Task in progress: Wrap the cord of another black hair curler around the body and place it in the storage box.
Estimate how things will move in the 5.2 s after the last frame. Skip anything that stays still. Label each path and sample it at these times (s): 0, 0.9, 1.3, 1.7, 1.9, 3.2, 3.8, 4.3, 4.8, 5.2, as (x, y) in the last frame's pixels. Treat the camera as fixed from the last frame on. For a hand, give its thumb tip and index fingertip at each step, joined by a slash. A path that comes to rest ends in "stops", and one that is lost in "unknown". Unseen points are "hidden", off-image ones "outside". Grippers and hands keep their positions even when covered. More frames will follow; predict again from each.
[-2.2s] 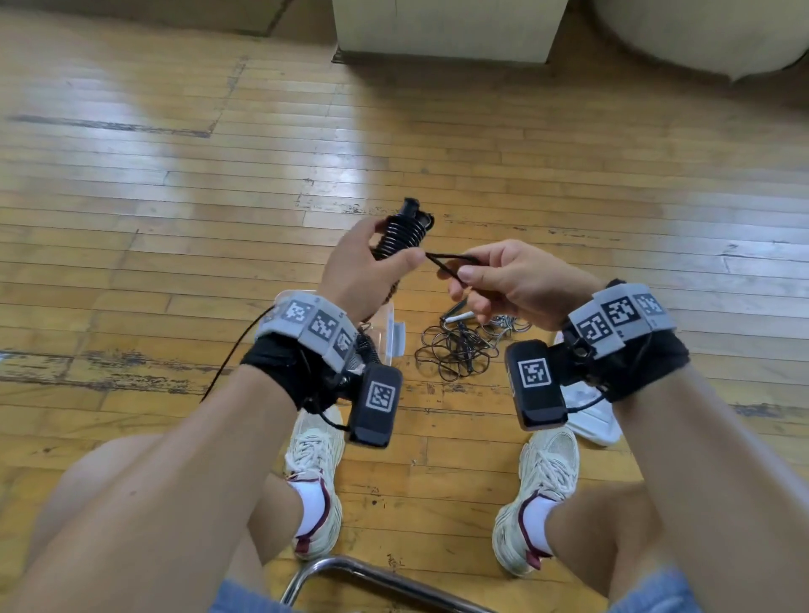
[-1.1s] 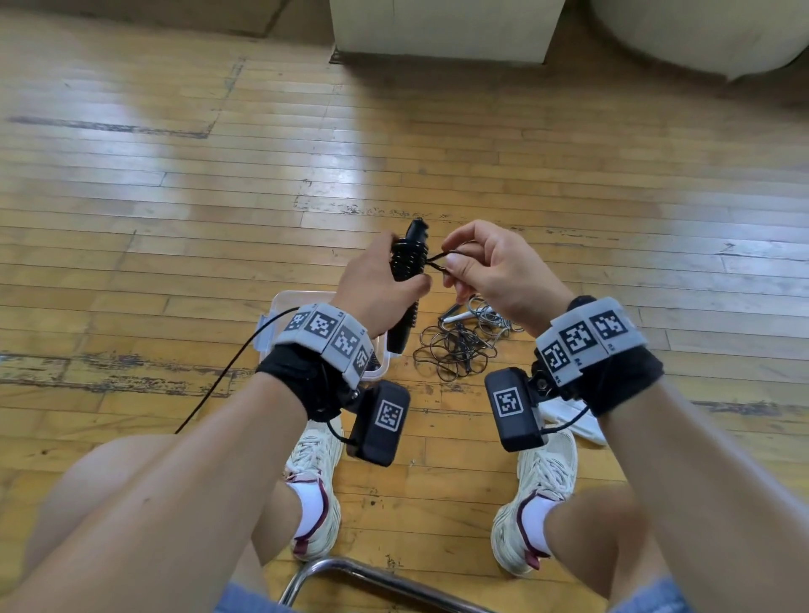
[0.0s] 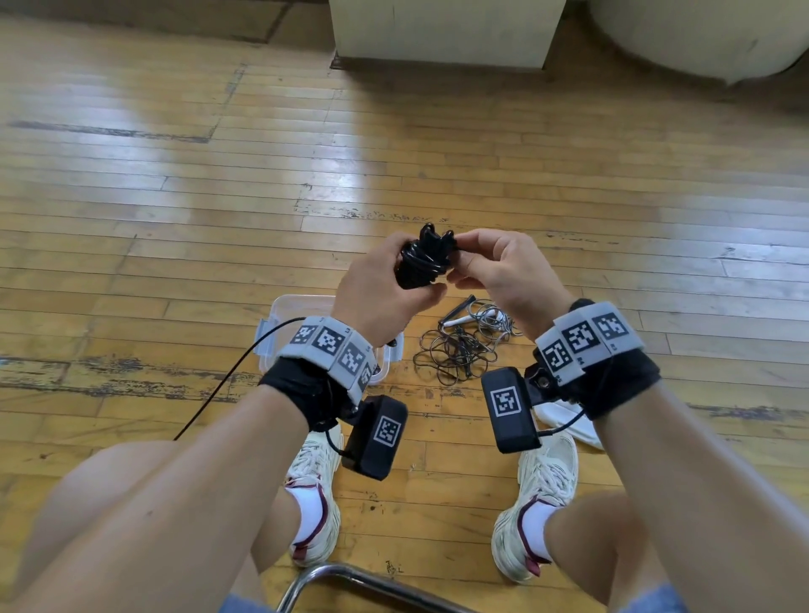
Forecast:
black hair curler with coiled black cord: (422, 262) (417, 319) (427, 298) (413, 290) (419, 290) (421, 303) (420, 305) (419, 311) (413, 313) (409, 309)
left hand: (445, 288)/(427, 250) (445, 305)/(442, 285) (452, 302)/(453, 267) (434, 291)/(424, 263) (439, 293)/(426, 263) (446, 291)/(432, 272) (438, 286)/(434, 274) (432, 257)/(433, 279) (436, 256)/(431, 284) (432, 254)/(427, 283)
right hand: (453, 258)/(440, 252) (444, 264)/(438, 264) (444, 259)/(437, 258) (479, 226)/(470, 219) (467, 243)/(471, 228) (463, 257)/(455, 246) (457, 261)/(451, 252) (453, 266)/(449, 256) (450, 275)/(454, 264) (443, 270)/(453, 261)

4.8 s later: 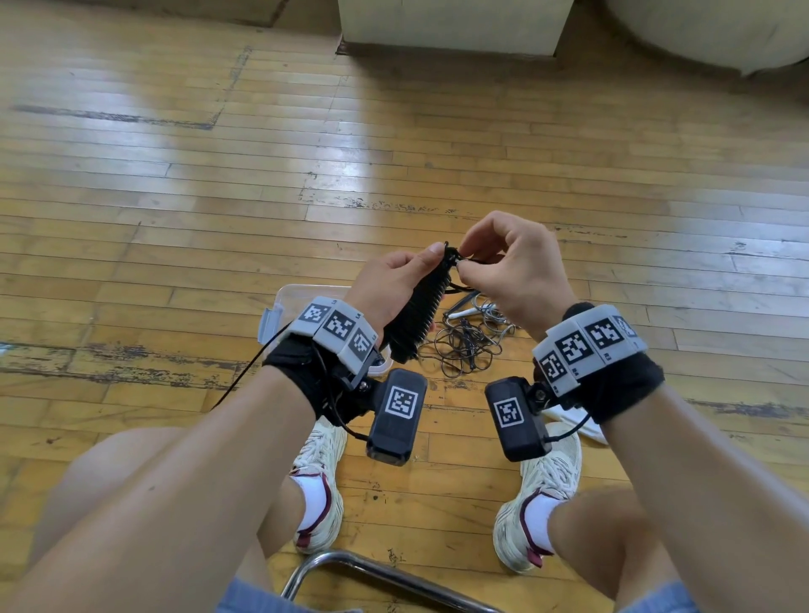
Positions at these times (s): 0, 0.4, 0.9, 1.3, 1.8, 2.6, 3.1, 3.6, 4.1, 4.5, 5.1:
black hair curler with coiled black cord: (421, 303) (417, 299) (424, 301) (426, 306) (412, 288) (423, 293) (415, 294) (426, 291) (441, 325) (436, 303) (426, 296)
left hand: (445, 245)/(439, 274) (442, 243)/(436, 273) (443, 244)/(443, 268) (452, 254)/(457, 293) (430, 225)/(436, 256) (444, 237)/(436, 258) (455, 250)/(437, 256) (452, 304)/(435, 286) (458, 343)/(449, 322) (477, 309)/(472, 277) (464, 279)/(465, 240)
right hand: (459, 265)/(464, 254) (453, 260)/(463, 250) (456, 251)/(467, 248) (456, 264)/(467, 256) (459, 246)/(455, 233) (455, 247)/(465, 234) (457, 243)/(434, 229) (447, 297)/(444, 295) (453, 275)/(448, 273) (483, 253)/(462, 247) (476, 250)/(469, 265)

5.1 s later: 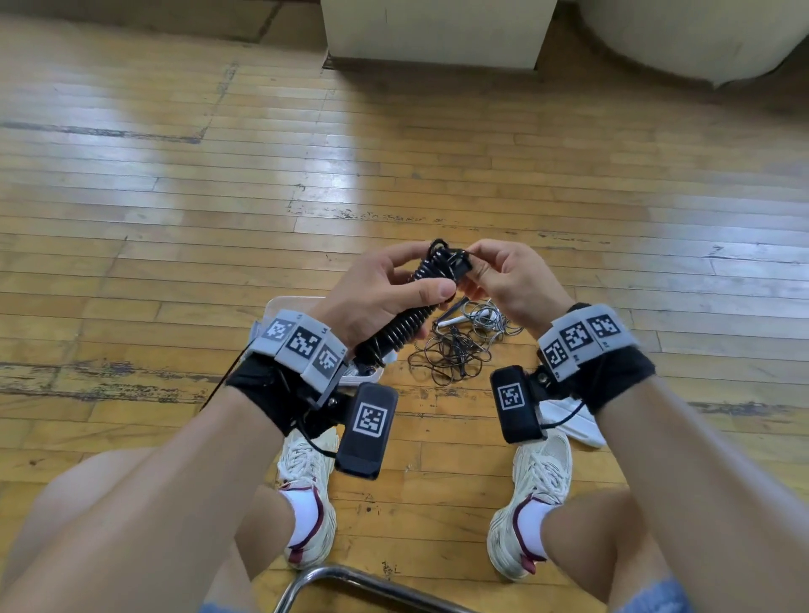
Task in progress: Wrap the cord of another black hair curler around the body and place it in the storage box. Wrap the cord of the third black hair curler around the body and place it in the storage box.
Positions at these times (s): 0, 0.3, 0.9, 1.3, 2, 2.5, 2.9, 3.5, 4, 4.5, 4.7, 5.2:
black hair curler with coiled black cord: (412, 306) (396, 303) (399, 298) (402, 300) (388, 306) (403, 278) (355, 290) (306, 324) (280, 340) (283, 345) (290, 348) (336, 335)
left hand: (447, 289)/(448, 251) (435, 282)/(429, 239) (435, 273)/(428, 233) (439, 273)/(431, 238) (424, 271)/(409, 260) (406, 260)/(388, 232) (354, 272)/(347, 240) (258, 302)/(263, 293) (276, 335)/(279, 335) (277, 333)/(276, 337) (281, 339)/(275, 346) (341, 317)/(336, 303)
right hand: (459, 260)/(453, 275) (452, 256)/(448, 265) (442, 264)/(435, 268) (444, 264)/(440, 261) (429, 272)/(418, 242) (394, 304)/(413, 236) (363, 302)/(378, 245) (318, 340)/(328, 318) (303, 360)/(307, 349) (310, 358)/(313, 345) (306, 355)/(315, 345) (352, 312)/(360, 301)

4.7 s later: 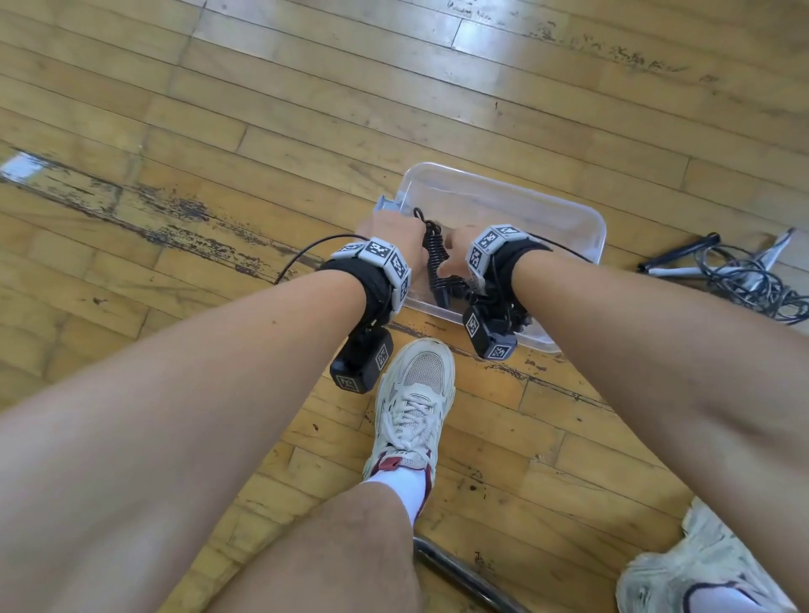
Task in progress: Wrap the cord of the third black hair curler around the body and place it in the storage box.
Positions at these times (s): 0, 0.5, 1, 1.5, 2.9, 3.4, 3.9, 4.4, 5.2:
black hair curler with coiled black cord: (437, 263) (560, 284) (560, 284) (560, 284) (560, 284) (560, 284) (560, 284) hidden hidden
black hair curler with loose brownish cord: (676, 254) (676, 254) (676, 254) (633, 311) (587, 345) (577, 333) (607, 307) (775, 229) (743, 24)
left hand: (419, 239)/(405, 247) (554, 241)/(542, 207) (657, 298)/(644, 283) (639, 357)/(655, 336) (630, 335)/(612, 341) (625, 315)/(621, 304) (676, 284)/(669, 286) outside outside
right hand: (443, 269)/(454, 255) (562, 231)/(570, 209) (696, 323)/(674, 314) (651, 347)/(650, 357) (642, 337)/(631, 339) (614, 342)/(622, 350) (667, 315)/(665, 298) outside outside

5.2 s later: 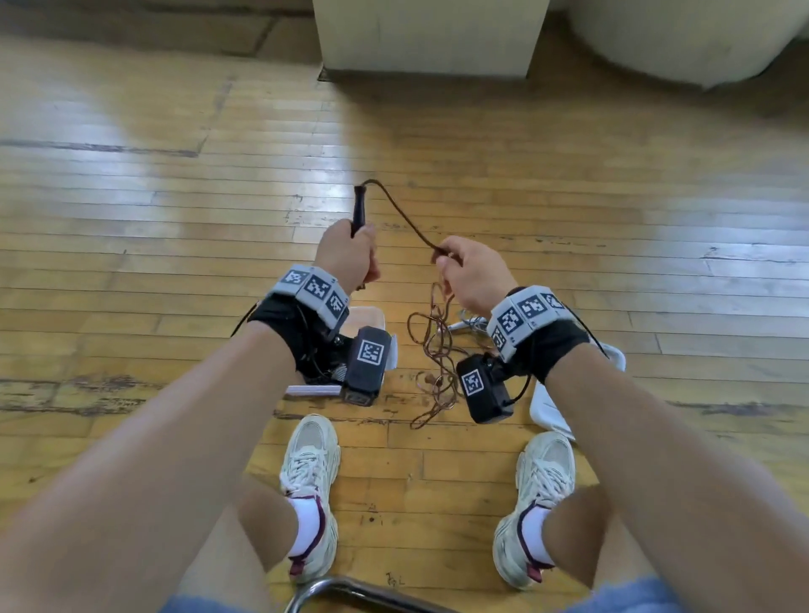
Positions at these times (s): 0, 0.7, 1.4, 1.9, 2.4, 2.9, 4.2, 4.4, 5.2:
black hair curler with loose brownish cord: (359, 234) (385, 241) (346, 215) (411, 262) (384, 228) (373, 218) (378, 223) (376, 217) (384, 229)
left hand: (371, 228)/(376, 236) (404, 237)/(402, 244) (370, 201)/(371, 216) (436, 280)/(420, 287) (404, 218)/(409, 234) (397, 198)/(403, 215) (404, 208)/(407, 217) (398, 197)/(402, 208) (413, 224)/(408, 224)
right hand: (436, 254)/(427, 259) (422, 273)/(420, 277) (439, 272)/(439, 289) (441, 214)/(432, 229) (435, 242)/(435, 258) (421, 267)/(421, 278) (410, 246)/(411, 243) (405, 255)/(410, 258) (422, 223)/(418, 217)

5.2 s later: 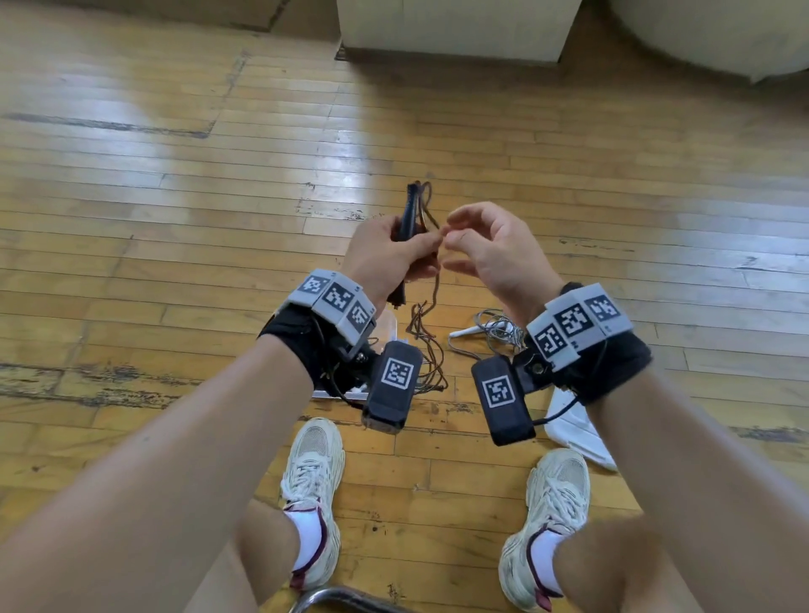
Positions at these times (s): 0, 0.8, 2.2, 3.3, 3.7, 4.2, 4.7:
black hair curler with loose brownish cord: (404, 240) (426, 248) (402, 238) (437, 255) (388, 228) (429, 256) (431, 258)
left hand: (437, 236)/(432, 236) (443, 265)/(445, 268) (425, 223)/(430, 236) (468, 270)/(464, 262) (413, 200)/(418, 205) (449, 276)/(443, 273) (453, 280)/(448, 275)
right hand: (448, 236)/(443, 228) (472, 204)/(459, 215) (421, 261)/(411, 241) (491, 185)/(470, 222) (426, 275)/(424, 282) (460, 213)/(449, 231) (485, 194)/(469, 209)

